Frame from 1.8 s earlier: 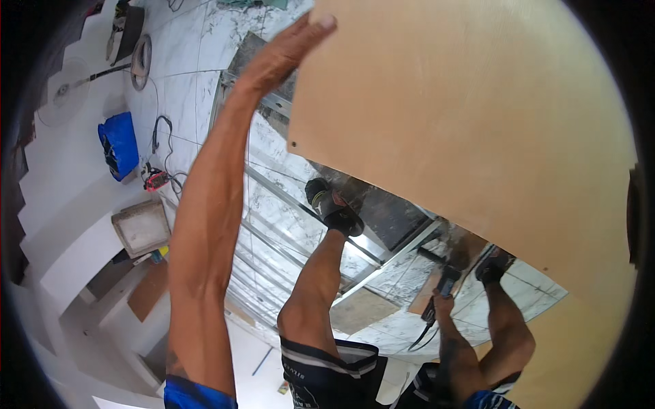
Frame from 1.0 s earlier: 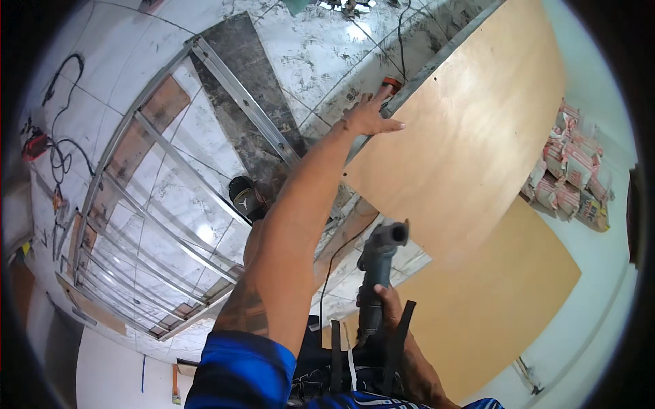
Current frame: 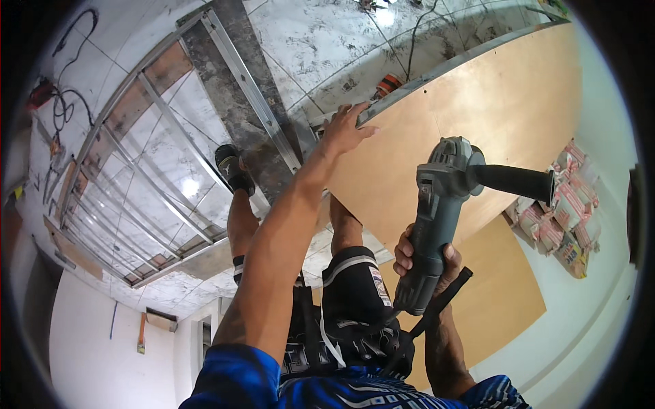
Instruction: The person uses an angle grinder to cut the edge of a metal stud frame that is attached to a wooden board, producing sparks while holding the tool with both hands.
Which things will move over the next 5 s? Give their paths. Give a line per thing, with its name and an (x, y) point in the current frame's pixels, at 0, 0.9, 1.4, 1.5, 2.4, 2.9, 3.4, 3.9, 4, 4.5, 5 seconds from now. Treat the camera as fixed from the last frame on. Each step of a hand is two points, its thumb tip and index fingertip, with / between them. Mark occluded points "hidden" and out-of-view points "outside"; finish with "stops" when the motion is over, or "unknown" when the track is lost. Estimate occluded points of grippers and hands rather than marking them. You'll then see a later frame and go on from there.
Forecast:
dark corded angle grinder: (437, 217) (402, 207) (423, 168) (417, 158) (403, 119) (403, 123) (399, 111) (390, 98) (387, 99) (390, 100) (395, 103)
left hand: (379, 134)/(361, 105) (402, 193)/(406, 196) (433, 222)/(398, 166) (433, 210)/(389, 154) (428, 165)/(380, 126) (433, 138)/(397, 123) (406, 102)/(398, 102) (401, 83)/(405, 97) (390, 80)/(391, 92) (392, 82)/(387, 94) (399, 84)/(390, 93)
right hand: (457, 248)/(409, 231) (430, 231)/(379, 220) (442, 142)/(428, 146) (438, 124)/(423, 139) (413, 83)/(403, 109) (379, 75)/(390, 107) (375, 73)/(387, 98) (366, 70)/(378, 93) (365, 65)/(378, 89) (373, 67)/(387, 92) (377, 68)/(390, 96)

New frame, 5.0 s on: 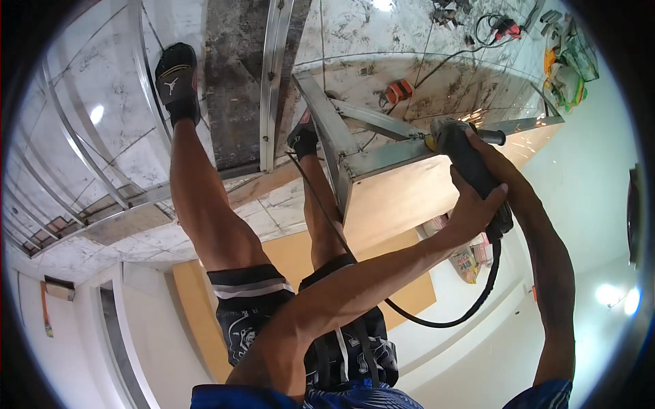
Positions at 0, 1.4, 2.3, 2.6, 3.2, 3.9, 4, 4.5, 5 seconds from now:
left hand: (502, 180)/(470, 156) (503, 176)/(457, 158) (498, 182)/(465, 157) (499, 182)/(470, 158) (499, 184)/(467, 158) (496, 187)/(466, 159) (491, 183)/(461, 156) (492, 183)/(461, 157) (491, 188)/(458, 157)

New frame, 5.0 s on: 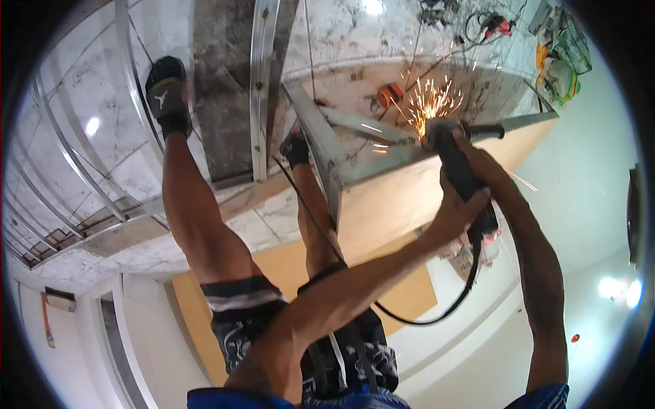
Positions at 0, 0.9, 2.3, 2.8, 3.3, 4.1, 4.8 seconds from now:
left hand: (479, 193)/(445, 163) (487, 185)/(448, 165) (492, 179)/(452, 165) (488, 180)/(456, 162) (486, 181)/(455, 162) (482, 180)/(456, 159) (477, 192)/(450, 164)

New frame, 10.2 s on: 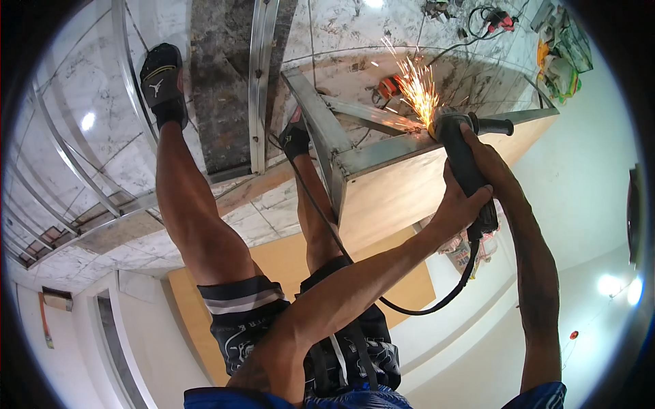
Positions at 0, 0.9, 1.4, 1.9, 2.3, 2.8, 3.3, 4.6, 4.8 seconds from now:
dark corded angle grinder: (465, 166) (464, 165) (462, 165) (464, 166) (463, 166) (463, 167) (461, 167) (477, 216) (470, 225)
left hand: (489, 187)/(458, 157) (488, 186)/(458, 154) (489, 186)/(459, 156) (488, 186)/(460, 154) (488, 190)/(458, 158) (488, 188)/(460, 157) (489, 190)/(460, 159) (468, 218)/(452, 183) (426, 151)/(416, 127)
right hand: (463, 126)/(459, 158) (464, 124)/(459, 159) (460, 125)/(460, 162) (463, 124)/(460, 161) (463, 126)/(461, 164) (461, 127)/(461, 164) (461, 126)/(462, 165) (495, 212)/(470, 206) (485, 227)/(458, 216)

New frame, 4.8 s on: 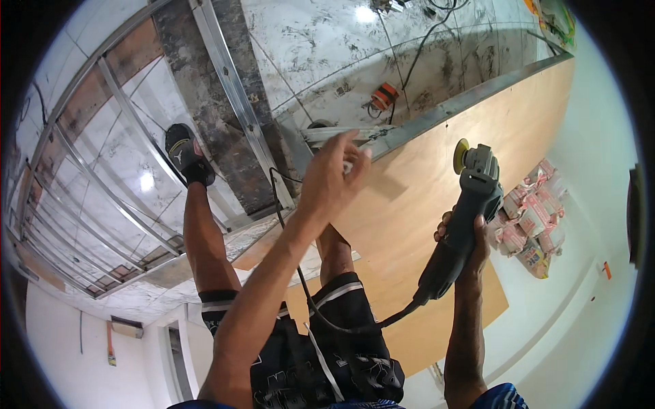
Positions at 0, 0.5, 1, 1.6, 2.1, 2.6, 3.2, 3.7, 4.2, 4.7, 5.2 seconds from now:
dark corded angle grinder: (466, 218) (453, 240) (447, 246) (447, 247) (456, 235) (460, 163) (437, 134) (433, 128) (430, 122) stops
left hand: (370, 152)/(359, 132) (375, 110)/(365, 106) (389, 137)/(390, 105) (376, 127)/(367, 115) (382, 132)/(377, 117) (492, 210)/(474, 193) (481, 142)/(492, 162) (464, 124)/(479, 141) (452, 114)/(473, 132) (449, 117)/(469, 136) (450, 122)/(470, 142)
right hand: (482, 216)/(453, 211) (468, 245)/(436, 241) (459, 249)/(432, 244) (459, 249)/(431, 247) (476, 233)/(443, 239) (462, 119)/(452, 159) (413, 90)/(431, 126) (406, 90)/(424, 123) (400, 87)/(418, 120) stops

